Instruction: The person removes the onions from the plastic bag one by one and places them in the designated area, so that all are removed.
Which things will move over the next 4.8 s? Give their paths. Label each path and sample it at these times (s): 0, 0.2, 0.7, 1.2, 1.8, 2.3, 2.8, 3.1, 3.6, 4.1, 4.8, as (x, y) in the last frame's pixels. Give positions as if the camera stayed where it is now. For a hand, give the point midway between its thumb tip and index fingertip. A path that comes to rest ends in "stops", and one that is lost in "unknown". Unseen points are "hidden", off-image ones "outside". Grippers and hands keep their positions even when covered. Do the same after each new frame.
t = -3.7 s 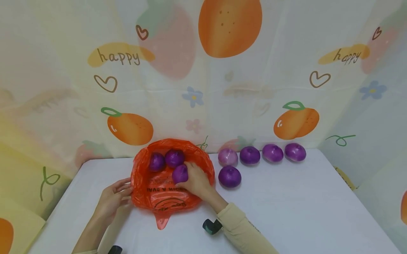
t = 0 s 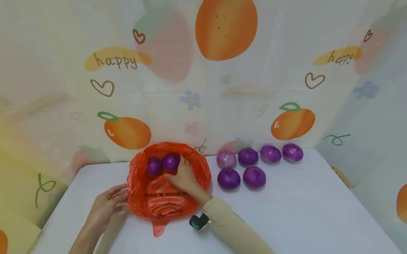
purple onion: (171, 162) (171, 162) (171, 164) (171, 168) (180, 172) (198, 166) (236, 155) (257, 159) (276, 168) (277, 173) (279, 174)
right hand: (171, 163) (169, 161) (169, 162) (169, 165) (176, 171) (193, 165) (231, 154) (252, 158) (272, 168) (272, 170) (193, 168)

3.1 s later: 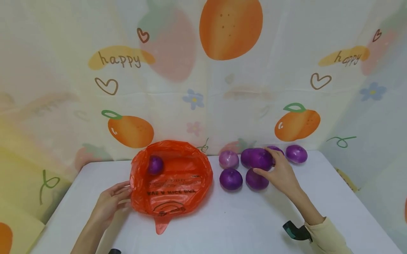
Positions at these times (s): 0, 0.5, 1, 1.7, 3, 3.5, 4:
purple onion: (260, 160) (279, 169) (280, 174) stops
right hand: (255, 159) (276, 169) (275, 171) (196, 167) (152, 165) (149, 165) (159, 167)

